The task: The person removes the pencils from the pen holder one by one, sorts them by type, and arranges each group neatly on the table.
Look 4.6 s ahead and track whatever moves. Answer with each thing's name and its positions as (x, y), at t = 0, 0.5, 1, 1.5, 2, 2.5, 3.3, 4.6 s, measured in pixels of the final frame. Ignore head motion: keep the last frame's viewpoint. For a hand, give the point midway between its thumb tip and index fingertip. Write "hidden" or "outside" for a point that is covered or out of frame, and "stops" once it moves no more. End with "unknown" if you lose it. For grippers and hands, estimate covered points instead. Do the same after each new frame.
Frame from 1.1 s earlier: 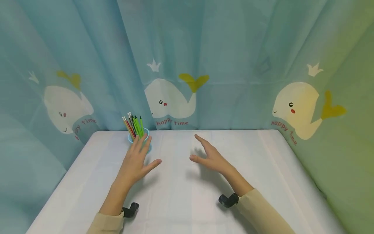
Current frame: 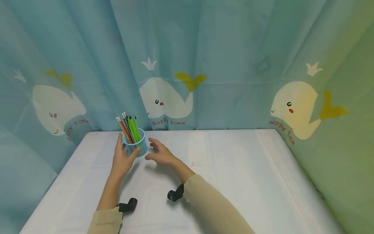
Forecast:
blue mesh pen holder: (136, 142) (136, 143) (142, 145) (151, 150) (160, 154) (170, 158) (178, 164) (183, 167)
green pencil: hidden hidden hidden hidden hidden (177, 145) (187, 152) (191, 154)
left hand: (128, 140) (127, 142) (136, 144) (146, 146) (156, 151) (165, 156) (174, 162) (177, 165)
right hand: (146, 147) (143, 148) (152, 150) (162, 151) (170, 152) (178, 155) (186, 161) (191, 151)

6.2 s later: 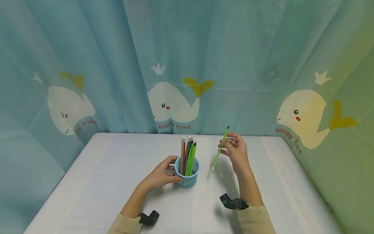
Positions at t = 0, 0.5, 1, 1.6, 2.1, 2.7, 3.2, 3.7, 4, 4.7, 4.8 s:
green pencil: (221, 148) (213, 160) (213, 165) (215, 167) (219, 171) stops
green pencil: hidden hidden hidden hidden hidden (194, 157) (196, 157) (199, 154) (202, 154) (216, 147) (218, 148)
right hand: (224, 139) (214, 150) (214, 157) (213, 156) (205, 148) (194, 155) (197, 155) (200, 151) (204, 148) (219, 137) (221, 137)

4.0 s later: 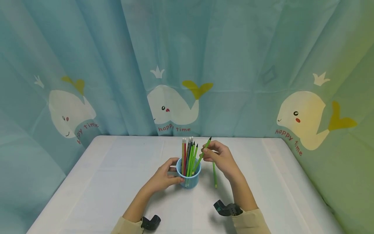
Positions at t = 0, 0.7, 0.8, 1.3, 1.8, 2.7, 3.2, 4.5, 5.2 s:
green pencil: (202, 156) (216, 149) (218, 150) (221, 152) (224, 155) (222, 165) (221, 169) (221, 175) (221, 175)
right hand: (203, 150) (219, 139) (220, 139) (223, 142) (225, 145) (221, 154) (220, 158) (205, 154) (195, 156)

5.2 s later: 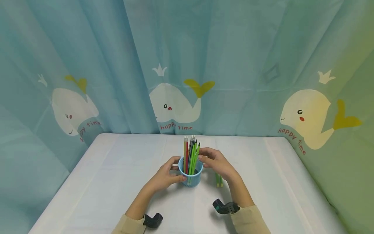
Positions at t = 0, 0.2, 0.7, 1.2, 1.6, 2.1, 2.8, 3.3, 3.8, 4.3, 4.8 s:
green pencil: (196, 158) (196, 159) (200, 160) (202, 159) (204, 158) (208, 155) (211, 150) (215, 149) (222, 148) (225, 148) (227, 150)
right hand: (197, 155) (198, 156) (200, 158) (202, 156) (206, 152) (210, 145) (214, 140) (218, 139) (223, 139) (226, 140) (228, 141)

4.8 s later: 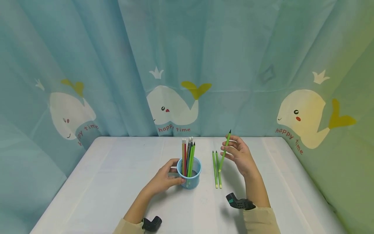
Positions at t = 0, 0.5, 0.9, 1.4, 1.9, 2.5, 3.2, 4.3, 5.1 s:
green pencil: (225, 151) (228, 154) (228, 156) (225, 161) (223, 165) (219, 173) stops
green pencil: hidden hidden hidden hidden (192, 160) (192, 160) (192, 160) (193, 160) (200, 157)
right hand: (225, 142) (226, 145) (227, 148) (225, 151) (223, 155) (221, 154) (202, 152) (193, 158) (201, 153)

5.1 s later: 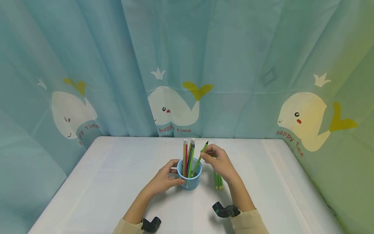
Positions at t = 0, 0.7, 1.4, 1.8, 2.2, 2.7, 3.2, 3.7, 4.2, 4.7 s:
green pencil: (200, 158) (211, 150) (218, 147) (221, 147) (225, 148) (229, 149) (231, 151) (231, 153) (230, 158) (228, 162)
right hand: (202, 154) (213, 144) (220, 141) (223, 141) (227, 141) (231, 142) (232, 144) (232, 146) (231, 150) (228, 154)

